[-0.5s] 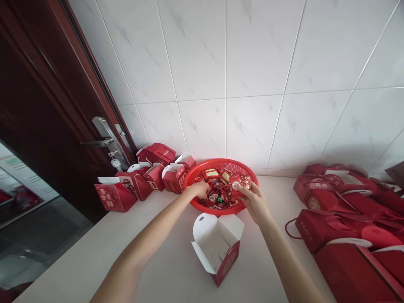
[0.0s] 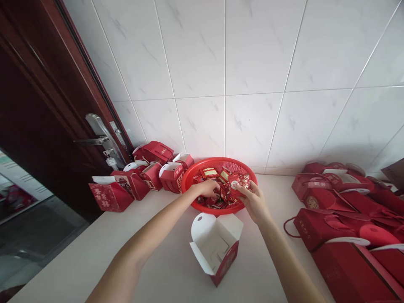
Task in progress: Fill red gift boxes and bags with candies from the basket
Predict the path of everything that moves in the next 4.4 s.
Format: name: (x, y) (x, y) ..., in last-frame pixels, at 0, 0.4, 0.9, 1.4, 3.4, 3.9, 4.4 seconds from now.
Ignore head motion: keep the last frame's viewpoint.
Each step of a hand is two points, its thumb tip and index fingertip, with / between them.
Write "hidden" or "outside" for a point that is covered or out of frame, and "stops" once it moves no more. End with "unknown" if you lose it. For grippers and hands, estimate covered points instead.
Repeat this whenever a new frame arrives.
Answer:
red candy packet with white emblem: hidden hidden (217, 174) (228, 184) (242, 181) stops
left hand: (215, 199)/(216, 197) (213, 193)/(219, 193) (219, 171)/(219, 165) (233, 176)/(232, 174) unknown

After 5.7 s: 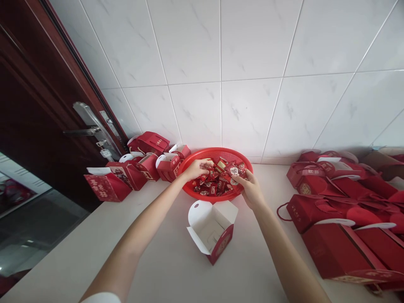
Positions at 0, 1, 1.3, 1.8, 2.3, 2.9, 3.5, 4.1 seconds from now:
small red wrapped candy: (207, 166) (215, 170) (214, 170) (211, 170) (211, 171) (213, 173) (211, 173) (212, 179)
left hand: (210, 174)/(214, 168) (217, 173)/(215, 166) (218, 174)/(215, 169) (214, 174)/(213, 167) (212, 173)/(211, 169) (214, 175)/(217, 172) (214, 178)/(215, 168) (211, 183)/(214, 176)
right hand: (231, 173)/(235, 170) (232, 170)/(230, 165) (229, 170)/(228, 165) (227, 171)/(227, 166) (227, 171)/(227, 170) (227, 172)/(227, 164) stops

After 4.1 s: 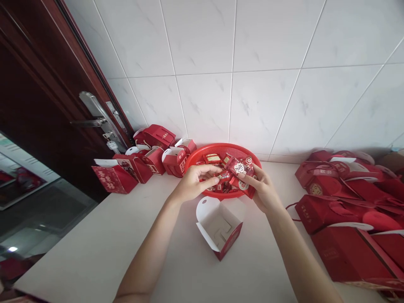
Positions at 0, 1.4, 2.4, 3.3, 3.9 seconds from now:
bunch of red and gold candy packets: (244, 174) (242, 187) (247, 184) (245, 182) (245, 180)
red candy packet with white emblem: (239, 168) (228, 187) (233, 184) (236, 178) (238, 175)
small red wrapped candy: (223, 175) (216, 230) (218, 233) stops
left hand: (221, 180)/(224, 172) (208, 218)/(219, 229) (226, 190)/(225, 189) (237, 195)/(230, 204) (228, 179)/(226, 184)
right hand: (238, 172)/(237, 163) (228, 197)/(234, 185) (234, 191)/(235, 180) (237, 180)/(235, 174) (239, 177)/(236, 171)

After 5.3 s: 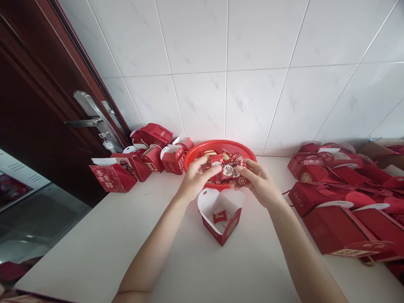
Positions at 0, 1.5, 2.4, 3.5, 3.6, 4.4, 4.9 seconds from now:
bunch of red and gold candy packets: (239, 170) (252, 168) stops
red candy packet with white emblem: (228, 170) (238, 174) (238, 177) (237, 178) (237, 178) (237, 179) (232, 179)
red wrapped candy: (216, 160) (229, 210) hidden hidden hidden hidden (225, 215)
left hand: (224, 165)/(225, 159) (225, 218)/(229, 225) (229, 232)/(231, 228) (215, 224)/(221, 230) (214, 224)/(220, 231) (217, 221)/(215, 222) (231, 181)/(232, 180)
right hand: (235, 165)/(233, 168) (245, 168)/(244, 163) (245, 171)/(245, 166) stops

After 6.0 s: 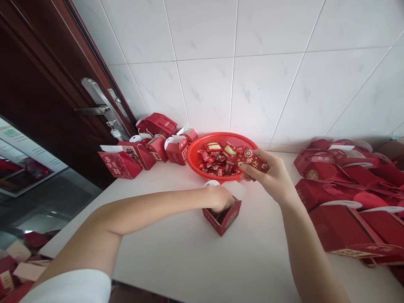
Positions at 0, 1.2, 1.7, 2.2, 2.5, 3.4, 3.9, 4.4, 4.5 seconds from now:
bunch of red and gold candy packets: (251, 162) (241, 165) (231, 183) (232, 187) (239, 176) (228, 184) (222, 214) (222, 218) (221, 219)
left hand: (215, 208)/(222, 213) (217, 206)/(211, 215) (233, 245)/(228, 221) (229, 217)/(214, 230) (224, 192)/(213, 200) (215, 208)/(218, 201) (220, 230)/(220, 207) stops
right hand: (240, 163)/(246, 163) (239, 165)/(240, 164) (231, 189)/(224, 180) (231, 191)/(230, 188) (230, 180)/(231, 178) (235, 183)/(233, 175) (235, 201)/(230, 203) (231, 204)/(230, 214) (231, 202)/(230, 213)

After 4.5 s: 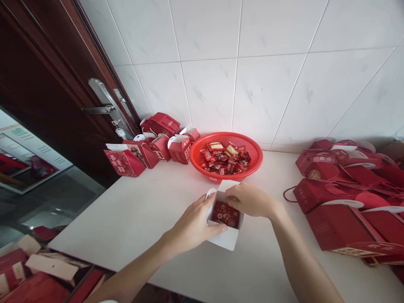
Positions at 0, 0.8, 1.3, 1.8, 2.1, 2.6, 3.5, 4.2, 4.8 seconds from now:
small red gift box with white lining: (225, 216) (227, 216) (227, 213) (219, 217) (224, 213) (235, 211) stops
bunch of red and gold candy packets: (225, 214) (234, 219) (234, 214) (232, 233) (232, 233) (232, 233) hidden hidden hidden
left hand: (223, 225)/(223, 202) (221, 215)/(225, 219) (223, 209)/(220, 213) (201, 208)/(209, 200) (214, 196)/(219, 189) (219, 199)/(228, 184) (232, 199)/(233, 190) (231, 198)/(233, 191) (229, 198)/(224, 179)
right hand: (233, 200)/(232, 210) (240, 199)/(235, 193) (244, 203)/(239, 196) (239, 217)/(240, 211) (247, 210)/(245, 201) (253, 203)/(251, 191) (239, 216)/(238, 207) (240, 216)/(239, 208) (250, 211)/(247, 202)

